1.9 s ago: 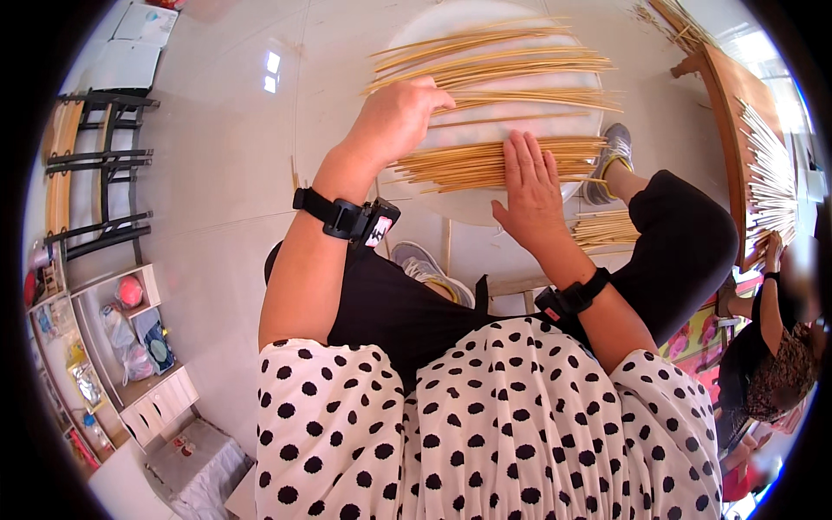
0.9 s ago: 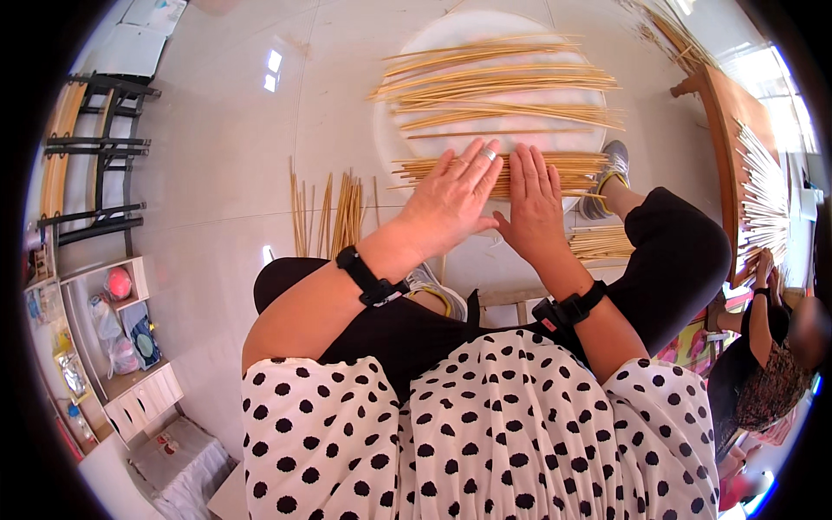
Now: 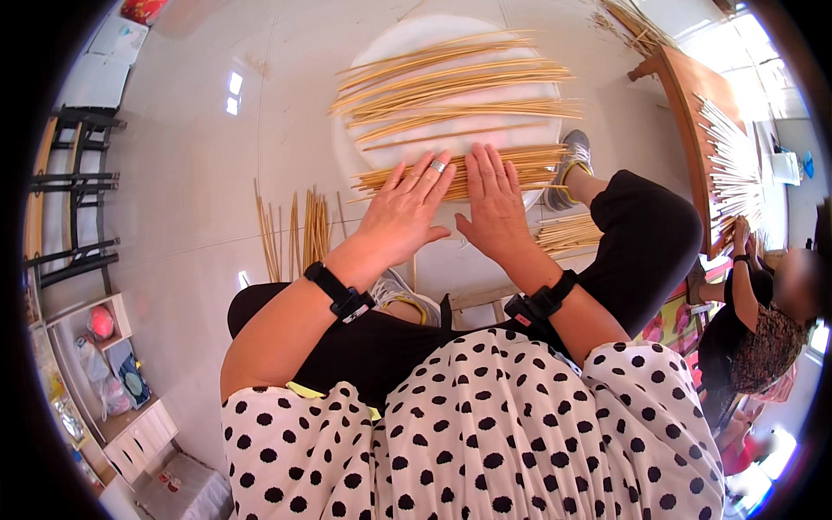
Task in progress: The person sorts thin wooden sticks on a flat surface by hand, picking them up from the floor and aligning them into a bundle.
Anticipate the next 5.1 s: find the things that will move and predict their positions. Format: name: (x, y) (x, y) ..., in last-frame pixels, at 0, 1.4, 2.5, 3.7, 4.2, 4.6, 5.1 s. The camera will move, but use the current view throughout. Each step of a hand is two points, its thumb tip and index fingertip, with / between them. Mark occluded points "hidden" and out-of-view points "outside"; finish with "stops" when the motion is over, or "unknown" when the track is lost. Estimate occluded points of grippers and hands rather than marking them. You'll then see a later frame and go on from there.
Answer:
left hand: (443, 233)/(450, 167) (438, 233)/(455, 166) (434, 238)/(453, 170) (443, 230)/(458, 166) (504, 207)/(513, 161) (496, 211)/(512, 160) (501, 207)/(519, 163)
right hand: (464, 213)/(470, 154) (455, 213)/(473, 150) (453, 217)/(464, 156) (454, 215)/(465, 157) (445, 196)/(446, 158) stops

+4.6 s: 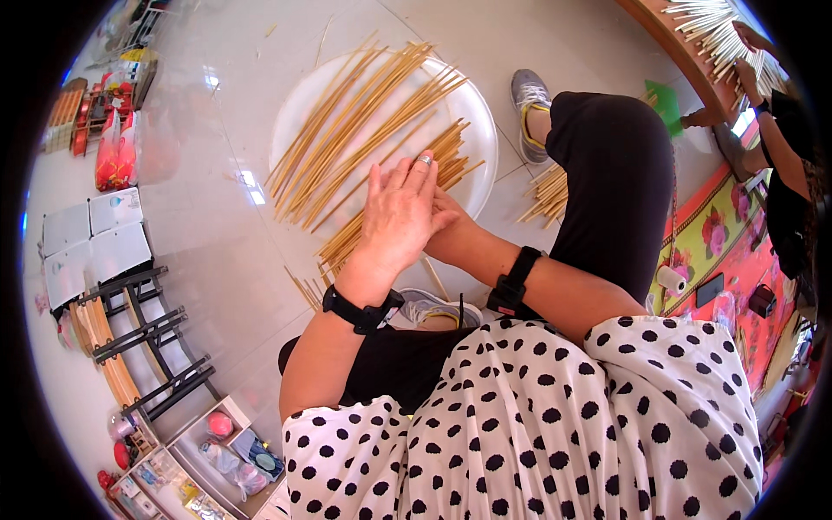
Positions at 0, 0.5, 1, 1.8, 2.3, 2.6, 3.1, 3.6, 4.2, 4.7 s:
left hand: (447, 216)/(432, 163) (447, 210)/(439, 162) (330, 240)/(292, 208) (407, 256)/(361, 220) (405, 260)/(359, 221) (373, 258)/(327, 230) (398, 263)/(356, 227) (402, 267)/(359, 226) (410, 252)/(365, 211) (424, 239)/(390, 194)
right hand: (395, 223)/(379, 193) (398, 226)/(380, 191) (419, 231)/(390, 182) (428, 224)/(395, 174) unknown

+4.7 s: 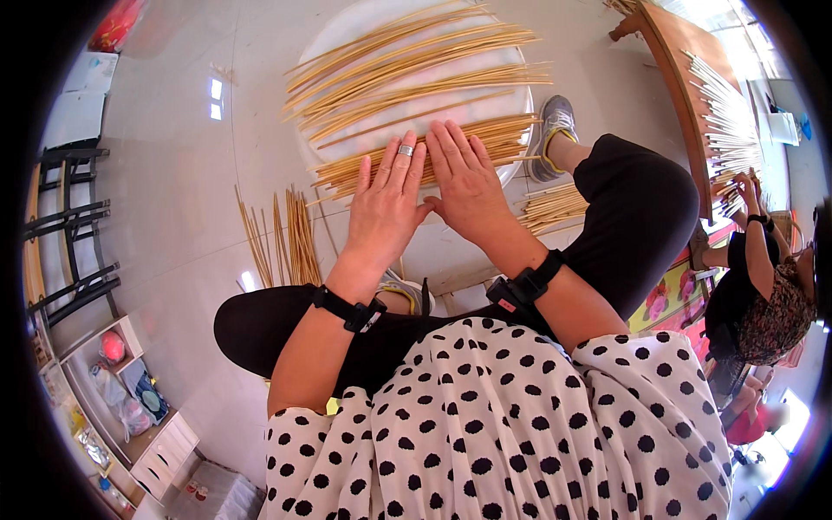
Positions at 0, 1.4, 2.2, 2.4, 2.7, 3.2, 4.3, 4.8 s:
left hand: (427, 206)/(419, 145) (419, 209)/(420, 141) (417, 208)/(419, 143) (417, 209)/(419, 145) (418, 208)/(420, 144) (422, 208)/(423, 143) (398, 208)/(395, 146) (342, 143)/(343, 138)
right hand: (430, 196)/(430, 134) (489, 181)/(499, 123) (431, 200)/(432, 133) stops

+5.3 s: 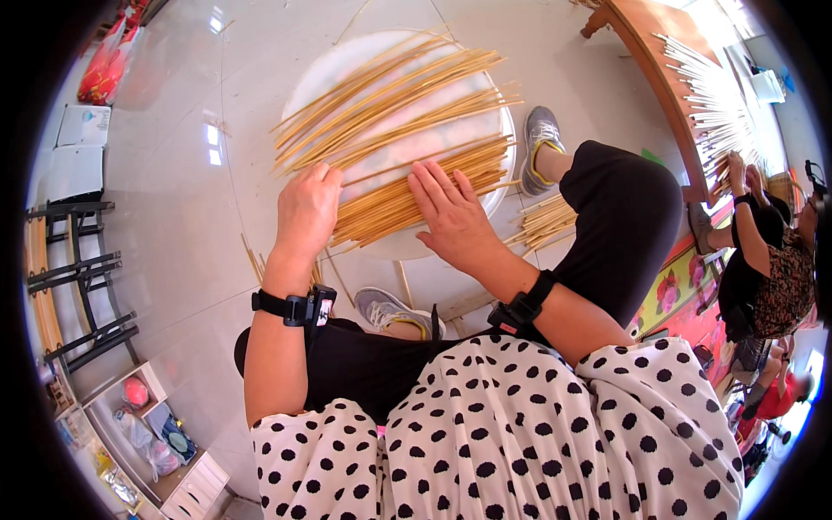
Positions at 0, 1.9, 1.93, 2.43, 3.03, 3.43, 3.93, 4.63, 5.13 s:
thin pale wooden stick: hidden hidden hidden hidden hidden hidden hidden (418, 143) (414, 160)
left hand: (338, 188)/(335, 184) (274, 163)/(273, 160) (277, 163)/(276, 160) (308, 148)/(307, 144) (309, 147)/(308, 144) (347, 156)/(342, 151) (330, 144)/(327, 144) (346, 177)/(344, 174) (288, 157)/(289, 152)

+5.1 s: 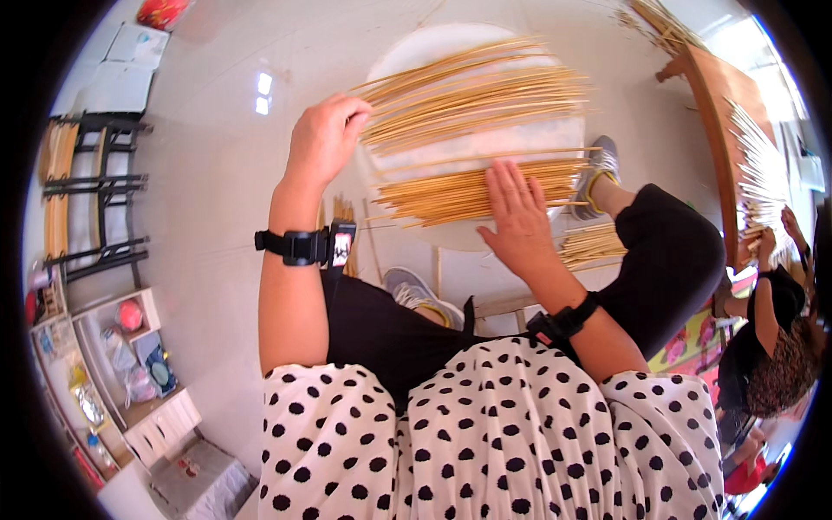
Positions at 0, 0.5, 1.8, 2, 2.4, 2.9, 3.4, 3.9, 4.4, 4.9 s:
left hand: (366, 118)/(368, 114) (440, 161)/(446, 159) (453, 178)/(453, 177) (451, 179)/(450, 178) (460, 203)/(469, 180) (460, 209)/(472, 179) (490, 184)/(504, 166) (528, 164)/(540, 161) (454, 102)/(471, 88) (396, 183)/(408, 170)
right hand: (482, 229)/(490, 170) (482, 229)/(490, 169) (479, 230)/(487, 170) (479, 230)/(487, 170) (478, 230)/(486, 171) (479, 230)/(486, 171) (477, 231)/(483, 175) (472, 229)/(472, 185) (477, 227)/(481, 170) (483, 227)/(489, 168)

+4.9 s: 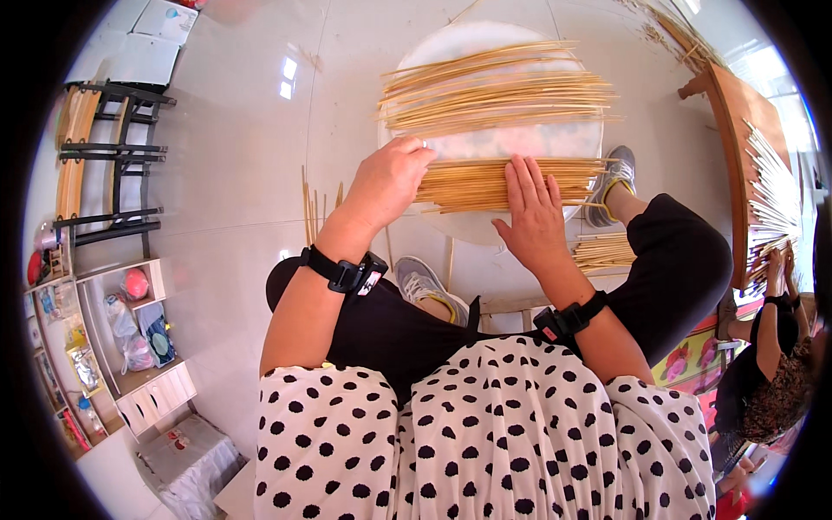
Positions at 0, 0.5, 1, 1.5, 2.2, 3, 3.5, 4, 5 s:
thin pale wooden stick: hidden hidden (506, 123) (516, 129) (523, 149) (506, 156) (518, 156) (514, 156) hidden
left hand: (418, 170)/(431, 158) (421, 177)/(425, 177) (435, 135)/(433, 132) (435, 142)/(435, 137) (434, 148)/(442, 145) (423, 136)/(431, 132) (455, 158)/(469, 154) (455, 159)/(479, 157) (462, 172)/(481, 162)

